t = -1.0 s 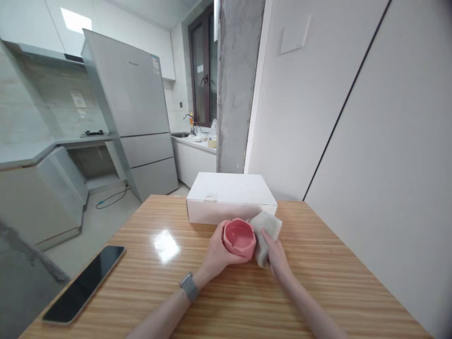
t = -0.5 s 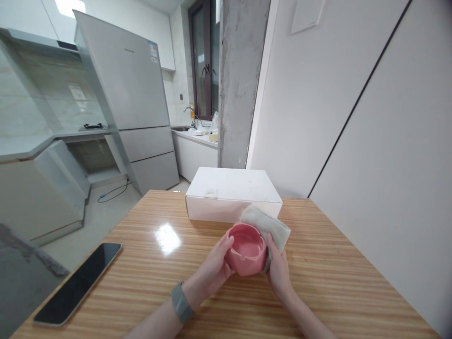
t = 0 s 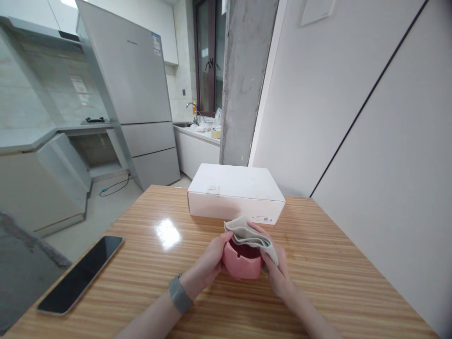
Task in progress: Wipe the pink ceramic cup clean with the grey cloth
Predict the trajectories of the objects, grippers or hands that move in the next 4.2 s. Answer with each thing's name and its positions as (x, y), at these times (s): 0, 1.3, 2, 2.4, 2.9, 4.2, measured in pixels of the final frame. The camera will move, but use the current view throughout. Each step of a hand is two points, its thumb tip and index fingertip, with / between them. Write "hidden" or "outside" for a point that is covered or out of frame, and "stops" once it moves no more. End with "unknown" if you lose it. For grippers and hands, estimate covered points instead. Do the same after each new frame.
pink ceramic cup: (243, 258) (230, 268) (233, 249) (231, 253) (236, 238) (231, 265)
grey cloth: (253, 238) (245, 262) (248, 254) (246, 251) (251, 245) (249, 266)
left hand: (232, 231)/(242, 238) (231, 233)/(237, 242) (229, 229)/(240, 231) (229, 232)/(236, 239) (235, 234)/(240, 228) (233, 233)/(241, 240)
right hand: (258, 247)/(249, 233) (251, 288)/(249, 286) (251, 274)/(250, 275) (247, 270)/(247, 273) (249, 262)/(246, 263) (252, 294)/(251, 288)

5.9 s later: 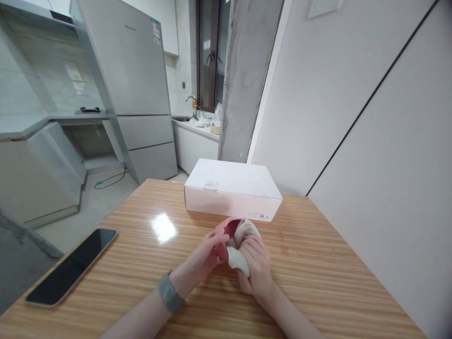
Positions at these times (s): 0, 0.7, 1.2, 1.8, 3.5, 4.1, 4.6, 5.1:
pink ceramic cup: (226, 260) (226, 262) (232, 238) (228, 255) (216, 268) (225, 252) (218, 266) (224, 270)
grey cloth: (243, 246) (243, 258) (247, 247) (246, 256) (234, 265) (239, 246) (233, 256) (237, 256)
right hand: (237, 265)/(235, 266) (244, 284)/(246, 283) (242, 268)/(241, 270) (244, 279)/(241, 276) (226, 301)/(214, 273) (231, 270)/(225, 259) (227, 287)/(218, 269) (237, 283)/(227, 276)

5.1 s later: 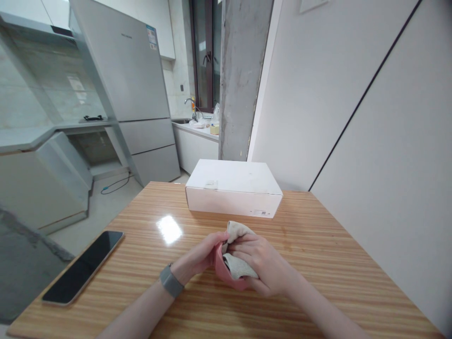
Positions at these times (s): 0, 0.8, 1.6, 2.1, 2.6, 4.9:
pink ceramic cup: (226, 266) (234, 244) (234, 245) (228, 252) (232, 242) (238, 245)
grey cloth: (238, 251) (247, 237) (248, 238) (245, 247) (247, 238) (256, 224)
left hand: (230, 234)/(233, 243) (234, 231)/(242, 227) (236, 235)/(241, 230) (230, 227)/(241, 229) (235, 236)/(237, 231) (225, 222)/(235, 225)
right hand: (238, 277)/(229, 271) (244, 259)/(234, 250) (243, 258)/(233, 247) (243, 274)/(232, 259) (243, 256)/(233, 241) (257, 225)/(242, 223)

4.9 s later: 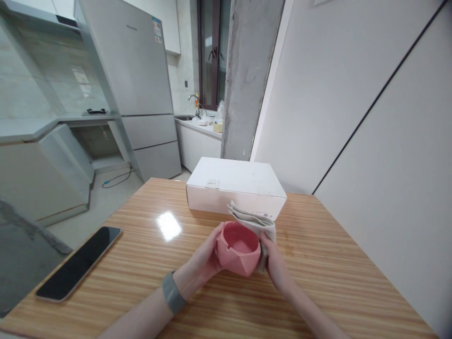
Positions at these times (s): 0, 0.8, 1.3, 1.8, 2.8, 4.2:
pink ceramic cup: (239, 249) (243, 254) (233, 238) (242, 242) (245, 243) (245, 245)
left hand: (226, 224)/(237, 227) (229, 229)/(244, 238) (222, 222)/(232, 224) (227, 224)/(243, 225) (229, 229)/(236, 219) (232, 234)/(239, 219)
right hand: (259, 229)/(244, 225) (262, 228)/(248, 226) (259, 238)/(248, 230) (270, 222)/(254, 222) (266, 226)/(253, 220) (264, 228)/(252, 222)

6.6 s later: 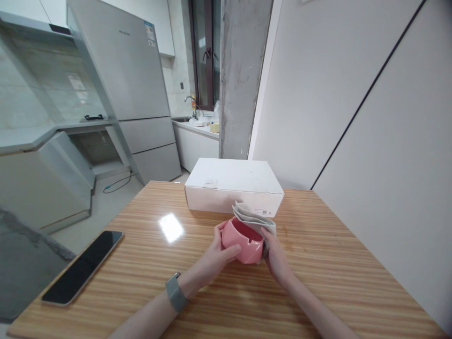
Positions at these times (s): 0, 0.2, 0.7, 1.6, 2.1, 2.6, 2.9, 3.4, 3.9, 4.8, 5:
pink ceramic cup: (243, 241) (248, 239) (242, 240) (243, 240) (240, 236) (245, 244) (241, 239) (246, 239) (241, 241) (233, 228) (239, 234)
left hand: (240, 244)/(233, 221) (241, 247)/(236, 222) (243, 257)/(233, 221) (237, 244)/(235, 221) (249, 255)/(229, 212) (243, 258)/(236, 217) (251, 261)/(231, 215) (245, 250)/(231, 214) (248, 258)/(233, 220) (217, 223)/(231, 218) (230, 232)/(235, 225)

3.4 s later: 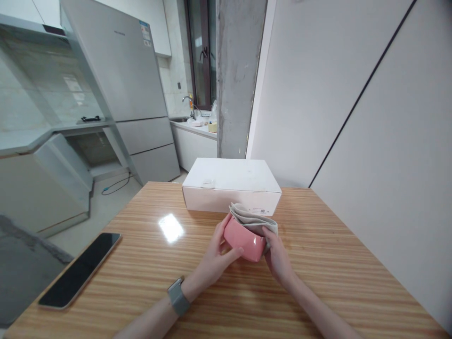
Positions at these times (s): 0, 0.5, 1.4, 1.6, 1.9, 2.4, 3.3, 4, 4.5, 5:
pink ceramic cup: (244, 238) (239, 240) (231, 227) (236, 233) (235, 234) (237, 235) (242, 237) (240, 230) (239, 228) (235, 231)
grey cloth: (256, 222) (251, 223) (260, 225) (259, 227) (259, 228) (259, 229) (262, 225) (268, 221) (264, 224) (259, 225)
left hand: (242, 249)/(229, 213) (246, 257)/(231, 220) (215, 223)/(229, 218) (227, 231)/(233, 224) (235, 238)/(228, 219) unknown
right hand: (261, 224)/(250, 219) (256, 228)/(248, 224) (264, 218)/(253, 215) (264, 220)/(246, 217) (262, 222)/(245, 219) (266, 221)/(253, 218) (270, 219)/(253, 216) (271, 222)/(262, 217) (266, 227)/(258, 220) (260, 229)/(254, 220)

